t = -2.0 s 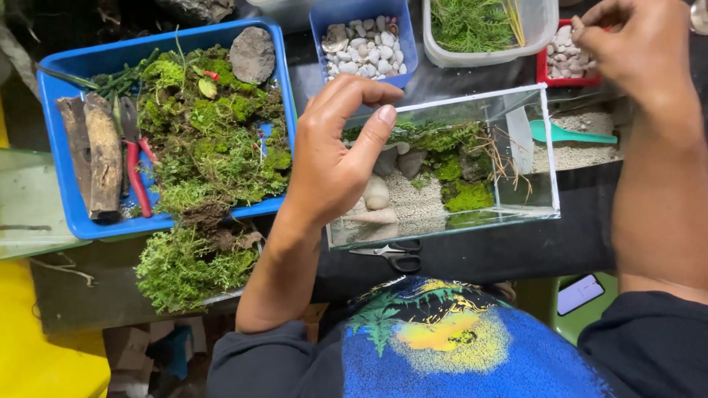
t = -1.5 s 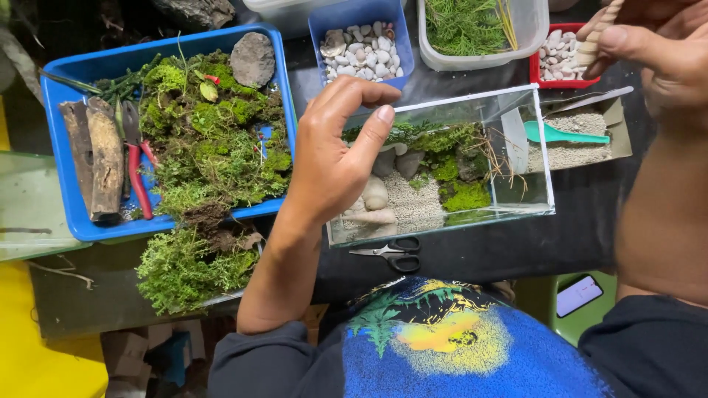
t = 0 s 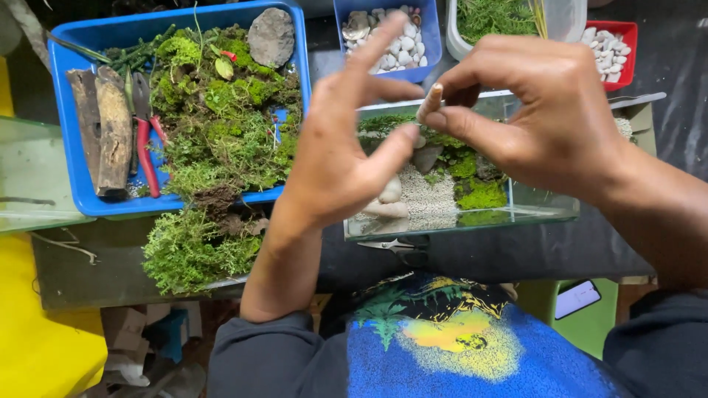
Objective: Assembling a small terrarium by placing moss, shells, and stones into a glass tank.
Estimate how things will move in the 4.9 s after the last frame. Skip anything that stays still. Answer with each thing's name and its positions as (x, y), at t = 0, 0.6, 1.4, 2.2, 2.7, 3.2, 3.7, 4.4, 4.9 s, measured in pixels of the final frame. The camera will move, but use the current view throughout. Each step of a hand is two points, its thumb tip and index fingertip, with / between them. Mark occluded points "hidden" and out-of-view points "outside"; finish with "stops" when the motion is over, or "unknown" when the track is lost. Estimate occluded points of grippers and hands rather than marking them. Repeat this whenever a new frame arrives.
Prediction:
long spiral cone shell: (429, 104) hidden hidden hidden hidden hidden hidden hidden (360, 159)
left hand: (417, 135)/(404, 33) (373, 95)/(378, 44) (388, 104)/(399, 62) (390, 104)/(403, 67) (390, 103)/(402, 68) (390, 101)/(402, 67) (392, 100)/(404, 66) (416, 157)/(436, 155) (381, 19)/(403, 11)
right hand: (419, 123)/(430, 110) (380, 181)/(394, 189) (390, 163)/(389, 169) (378, 165)/(380, 167) (384, 163)/(383, 167) (383, 165)/(383, 168) (384, 162)/(385, 168) (459, 207)/(478, 200) (541, 182)/(546, 170)

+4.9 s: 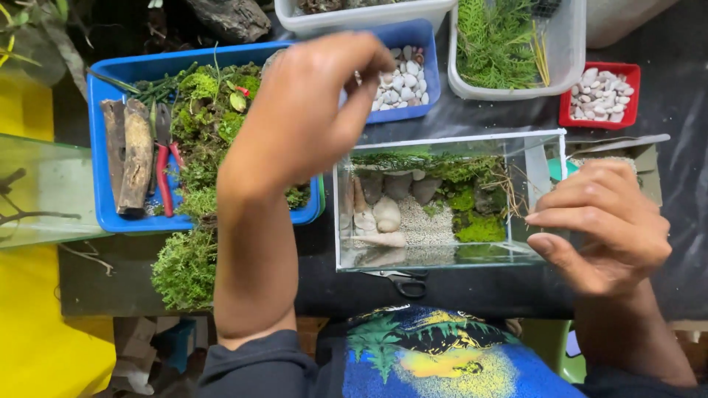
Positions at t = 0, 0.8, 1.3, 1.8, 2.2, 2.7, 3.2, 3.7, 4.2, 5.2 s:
left hand: (372, 84)/(393, 77) (376, 90)/(377, 83) (380, 65)/(402, 68) (385, 63)/(398, 67) (378, 60)/(394, 64) (381, 65)/(393, 69) (416, 60)/(401, 63) (395, 72)/(401, 75) (400, 76)/(408, 70) (404, 76)/(405, 75)
right hand: (523, 235)/(531, 223) (537, 221)/(531, 217) (542, 222)/(534, 217) (544, 222)/(537, 216) (547, 222)/(537, 217) (549, 223)/(539, 217) (549, 223)/(539, 217) (547, 225)/(537, 218) stops

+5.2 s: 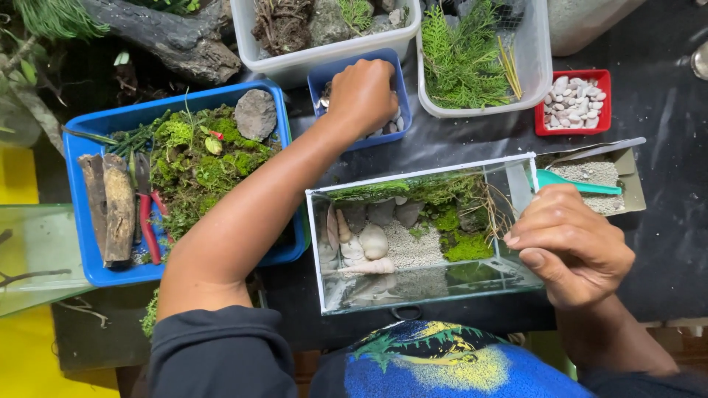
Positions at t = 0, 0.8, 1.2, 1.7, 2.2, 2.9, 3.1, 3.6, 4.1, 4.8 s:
small white shell: hidden (395, 69) (371, 50) (392, 29) (465, 152) (463, 142) (473, 138) (483, 131) (463, 159) (464, 165)
left hand: (377, 98)/(378, 97) (392, 69)/(397, 65) (364, 49)/(364, 53) (368, 68)/(380, 66) (375, 90)/(378, 95) (373, 85)/(372, 98) (373, 81)/(373, 86) (370, 78)/(385, 89) (359, 93)/(370, 95) (364, 101)/(371, 106)
right hand: (520, 253)/(513, 245) (433, 119)/(440, 87) (369, 57)/(367, 56) (384, 57)/(395, 24) (460, 169)/(468, 135) (457, 162)/(466, 130) (465, 157)/(475, 124) (474, 149)/(485, 118) (459, 176)/(464, 145) (460, 181)/(465, 152)

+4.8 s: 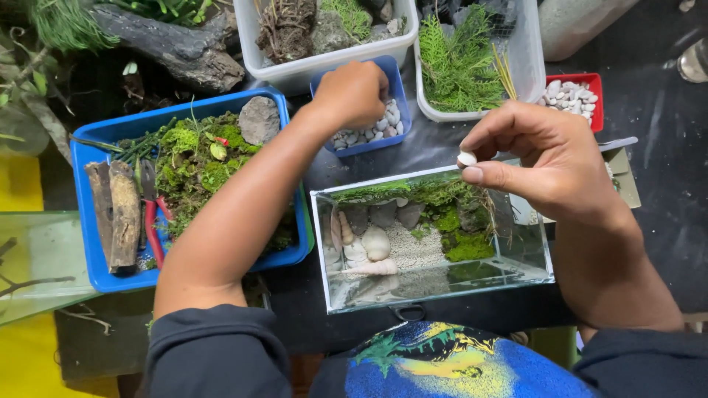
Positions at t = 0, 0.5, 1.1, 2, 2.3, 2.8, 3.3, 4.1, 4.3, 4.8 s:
small white shell: (467, 159) (464, 160) (466, 166) (466, 164) (464, 167) (462, 169) (461, 168) (460, 166) (421, 177) (421, 177)
left hand: (365, 103)/(373, 108) (374, 105)/(378, 103) (382, 103)/(381, 101) (368, 92)/(380, 88) (364, 96)/(373, 96) (375, 73)/(376, 90) (358, 128)/(360, 135) (339, 128)/(348, 131) (343, 121)/(350, 123) (381, 125)/(398, 134)
right hand: (463, 175)/(467, 146) (460, 176)/(464, 148) (462, 182)/(466, 155) (462, 179)/(468, 152) (460, 182)/(465, 155) (457, 184)/(461, 156) (456, 183)/(460, 155) (455, 181)/(459, 155) (457, 175)/(460, 161) (464, 170)/(470, 160)

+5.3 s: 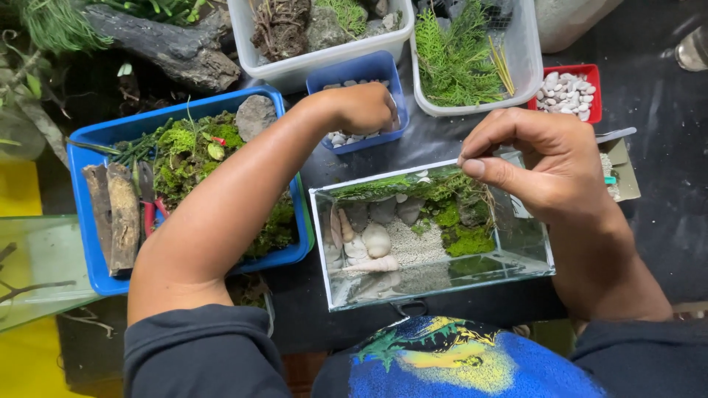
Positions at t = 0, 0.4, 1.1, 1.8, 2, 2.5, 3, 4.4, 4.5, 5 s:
left hand: (385, 124)/(394, 131) (392, 128)/(394, 135) (402, 131)/(402, 137) (363, 75)/(380, 95) (340, 80)/(354, 102) (316, 97)/(299, 110) (313, 101)/(302, 105) stops
right hand: (463, 166)/(468, 156) (460, 162)/(463, 153) (458, 163)/(460, 155) (471, 144)/(473, 137) (455, 98)/(458, 87) (394, 89)/(400, 97) (380, 79)/(388, 85) (381, 78)/(389, 78) (379, 84)/(389, 90) (371, 97)/(381, 103)

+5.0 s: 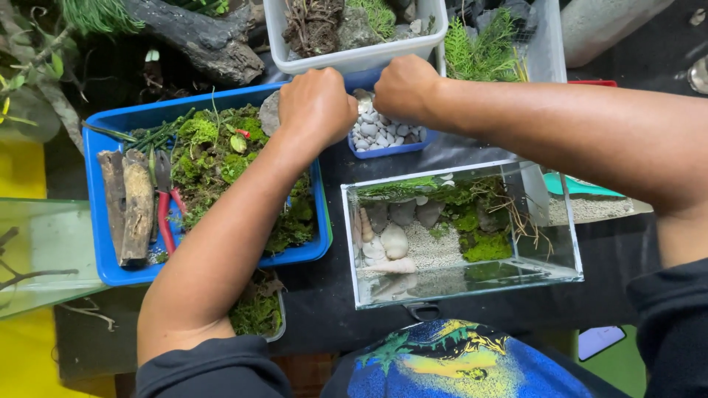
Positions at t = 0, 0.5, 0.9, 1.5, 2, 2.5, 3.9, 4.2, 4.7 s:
left hand: (342, 99)/(330, 105) (339, 101)/(327, 105) (350, 110)/(328, 126) (348, 92)/(337, 104) (367, 74)/(344, 84) (343, 91)/(333, 104) stops
right hand: (393, 100)/(403, 106) (413, 109)/(415, 104) (426, 101)/(419, 118) (437, 63)/(437, 58) (426, 92)/(450, 111) (399, 92)/(384, 91) (370, 121)/(360, 121) (367, 131)/(360, 128) (380, 144)/(377, 139)

